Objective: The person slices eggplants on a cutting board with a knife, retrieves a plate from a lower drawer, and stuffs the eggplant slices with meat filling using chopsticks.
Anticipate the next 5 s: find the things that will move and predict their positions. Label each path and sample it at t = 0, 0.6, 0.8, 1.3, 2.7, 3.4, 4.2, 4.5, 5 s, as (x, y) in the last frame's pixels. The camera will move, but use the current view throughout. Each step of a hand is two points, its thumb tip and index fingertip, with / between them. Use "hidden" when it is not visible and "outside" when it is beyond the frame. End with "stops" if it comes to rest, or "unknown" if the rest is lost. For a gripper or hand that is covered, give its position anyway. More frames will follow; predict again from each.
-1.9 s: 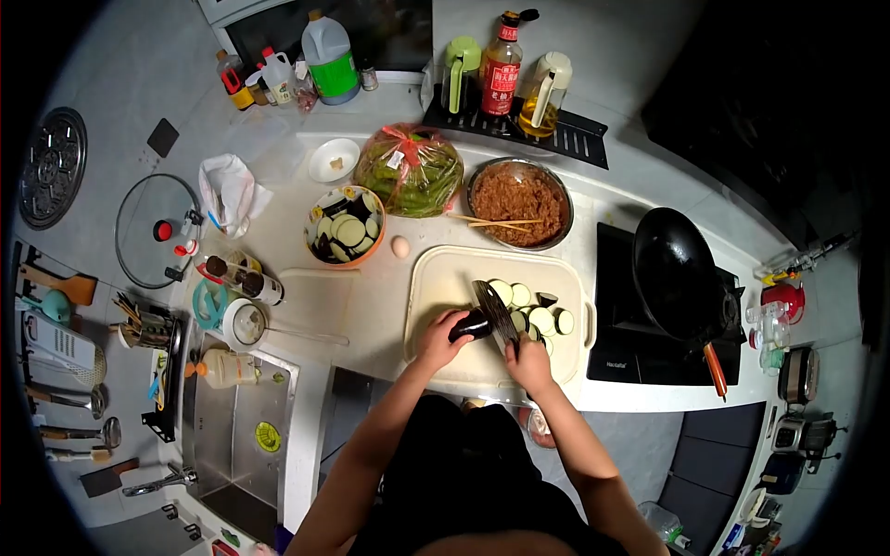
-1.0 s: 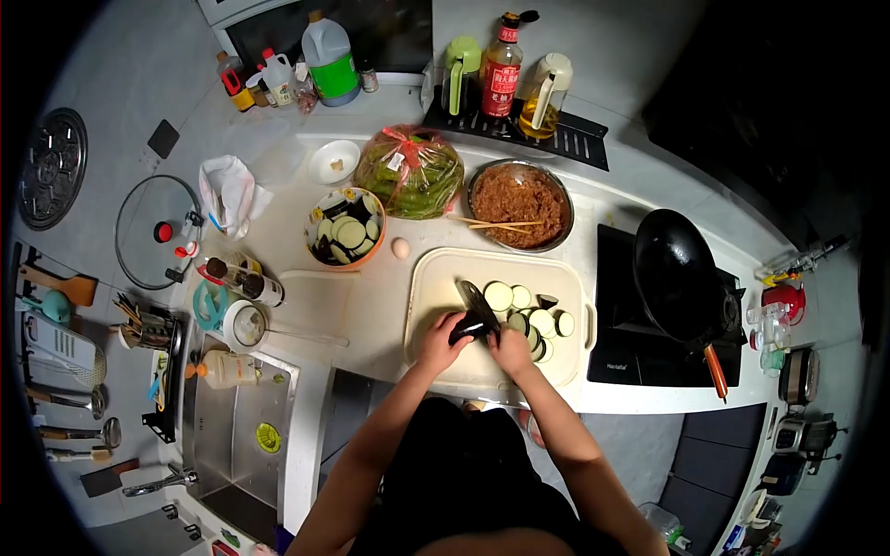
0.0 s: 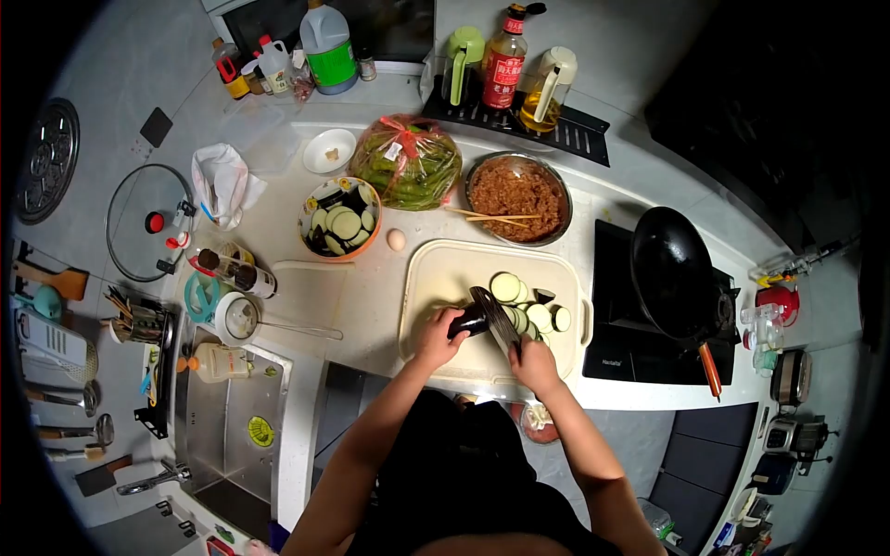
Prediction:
black cleaver knife: (496, 318) (479, 300) (493, 312) (487, 313) (485, 314) (485, 310) (465, 302) (475, 304) (483, 324)
right hand: (511, 347)/(520, 347) (491, 329)/(499, 329) (509, 343)/(518, 343) (502, 340)/(511, 344) (500, 342)/(510, 344) (499, 342)/(508, 343) (477, 331)/(488, 333) (488, 334)/(497, 334) (501, 352)/(511, 352)

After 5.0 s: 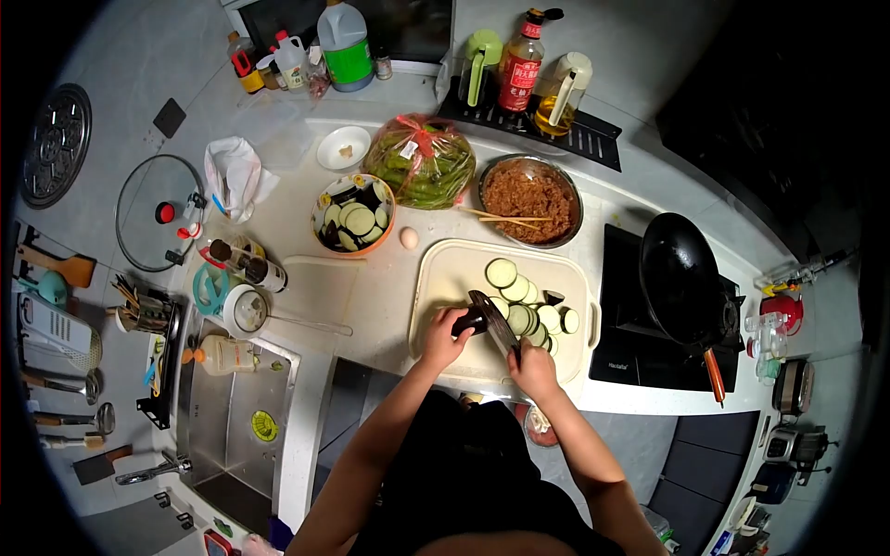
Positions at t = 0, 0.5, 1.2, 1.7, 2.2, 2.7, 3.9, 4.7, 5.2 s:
black cleaver knife: (495, 322) (475, 304) (490, 320) (484, 306) (475, 302) (477, 301) (469, 305) (484, 325) (457, 304)
right hand: (511, 351)/(521, 352) (487, 332)/(497, 334) (508, 350)/(520, 353) (497, 335)/(507, 338) (489, 332)/(498, 337) (490, 330)/(500, 332) (483, 335)/(494, 336) (500, 354)/(513, 354) (471, 333)/(481, 333)

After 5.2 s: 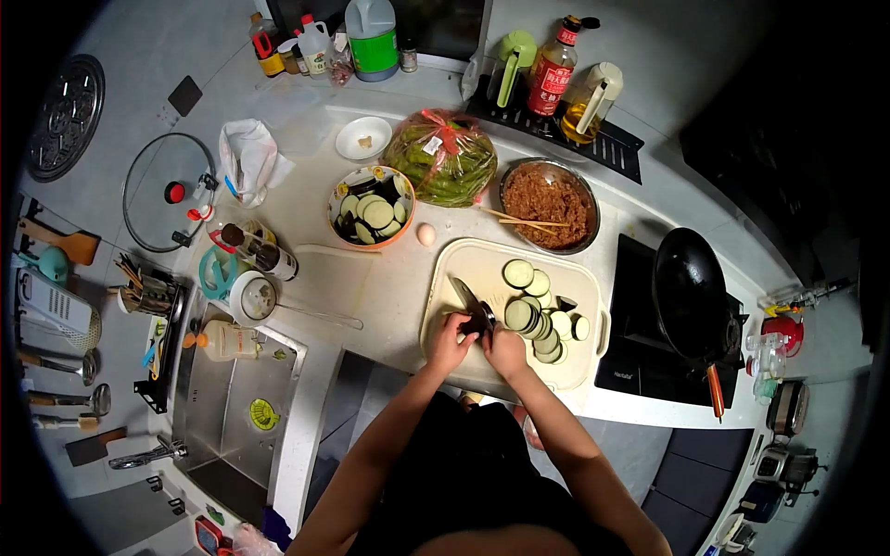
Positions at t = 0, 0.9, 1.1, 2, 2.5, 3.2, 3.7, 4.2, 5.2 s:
black cleaver knife: (473, 304) (493, 315) (500, 320) (498, 313) (497, 323) (505, 322) (495, 313) (484, 299) (482, 306)
right hand: (484, 334)/(494, 335) (501, 342)/(509, 343) (509, 349)/(517, 350) (509, 343)/(518, 343) (512, 352)/(521, 351) (517, 352)/(526, 354) (506, 343)/(514, 345) (496, 329)/(505, 329) (494, 333)/(502, 337)

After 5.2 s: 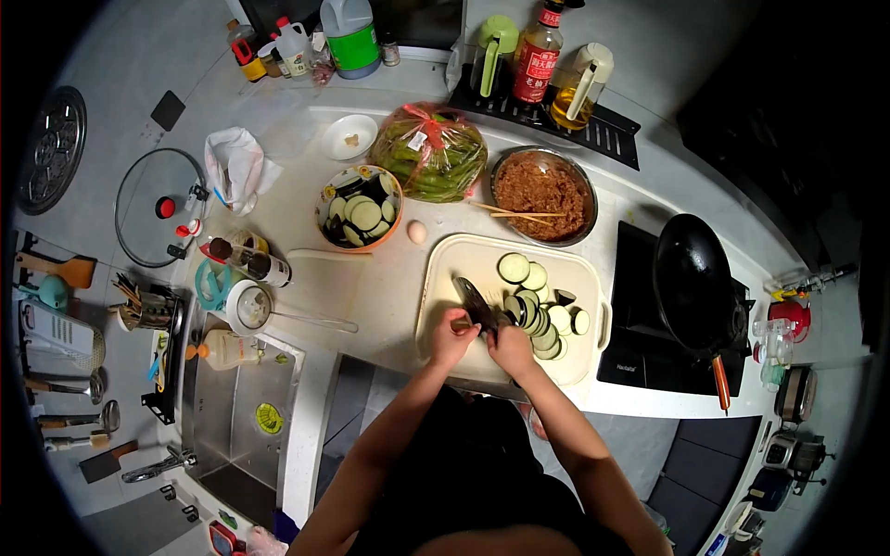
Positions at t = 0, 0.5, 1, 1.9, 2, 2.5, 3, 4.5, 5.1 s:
black cleaver knife: (476, 304) (477, 303) (490, 324) (482, 303) (479, 296) (474, 307) (472, 313) (526, 311) (607, 322)
dark purple eggplant: (467, 324) (464, 323) (470, 319) (471, 319) (472, 318) (461, 316) (458, 317) (459, 303) hidden
left hand: (479, 327)/(465, 314) (471, 323)/(465, 315) (473, 322)/(465, 313) (478, 319)/(469, 312) (478, 319)/(470, 311) (468, 320)/(458, 310) (468, 319)/(457, 312) (466, 299)/(466, 291) unknown
right hand: (488, 332)/(497, 336) (489, 331)/(499, 331) (504, 354)/(514, 355) (495, 334)/(505, 332) (491, 328)/(500, 328) (488, 337)/(497, 336) (487, 344)/(496, 344) (540, 348)/(544, 331) (602, 349)/(607, 344)

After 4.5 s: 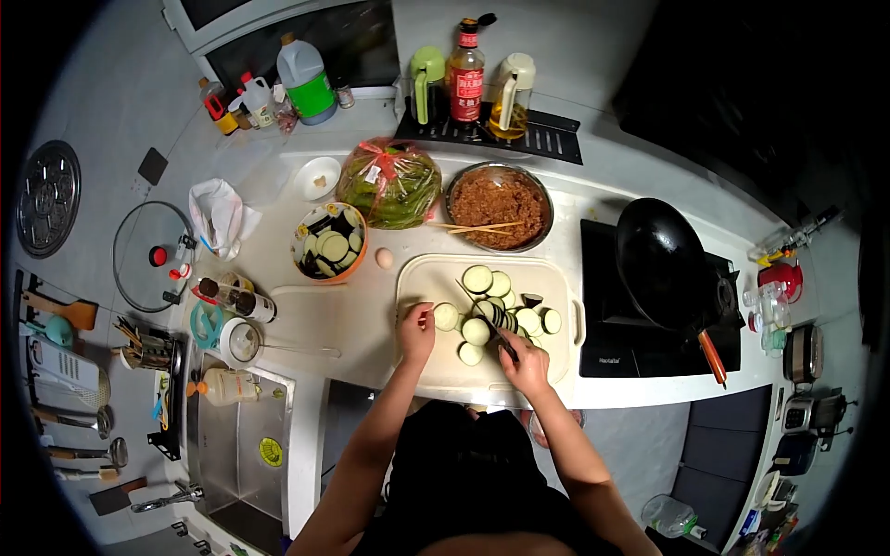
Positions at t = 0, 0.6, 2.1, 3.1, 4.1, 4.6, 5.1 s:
black cleaver knife: (485, 314) (578, 316) (547, 323) (370, 258) (364, 251) (370, 260) (471, 300)
large bunch of eggplant slices: (494, 321) hidden (514, 296) (335, 240) stops
right hand: (505, 348)/(505, 331) (576, 343)/(581, 338) (551, 343)/(550, 344) (381, 282)/(379, 283) (368, 270)/(369, 274) (376, 282)/(376, 285) (477, 329)/(476, 333)

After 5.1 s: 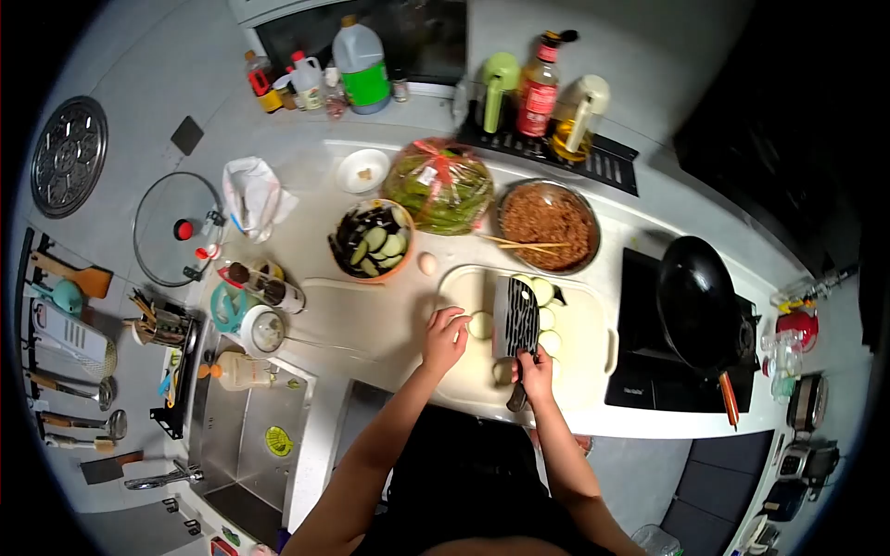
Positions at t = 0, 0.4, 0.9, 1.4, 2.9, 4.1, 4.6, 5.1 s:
black cleaver knife: (517, 320) (597, 350) (581, 328) (589, 354) (563, 340) (524, 339) stops
small stack of eggplant slices: (534, 289) (530, 290) (500, 290) (469, 290) stops
round eggplant slice: (544, 320) (544, 320) (544, 320) (544, 320) (510, 299) stops
left hand: (463, 327)/(469, 319) (562, 314)/(541, 280) (536, 315)/(528, 292) (528, 337)/(524, 308) (525, 335)/(521, 309) (462, 328)/(463, 322) (500, 290)/(502, 286) (492, 300)/(493, 297)
right hand: (520, 350)/(519, 354) (596, 374)/(594, 376) (585, 349)/(584, 352) (593, 375)/(591, 377) (570, 362)/(566, 365) (523, 370)/(524, 367) (553, 293)/(548, 293) (550, 273)/(543, 275)

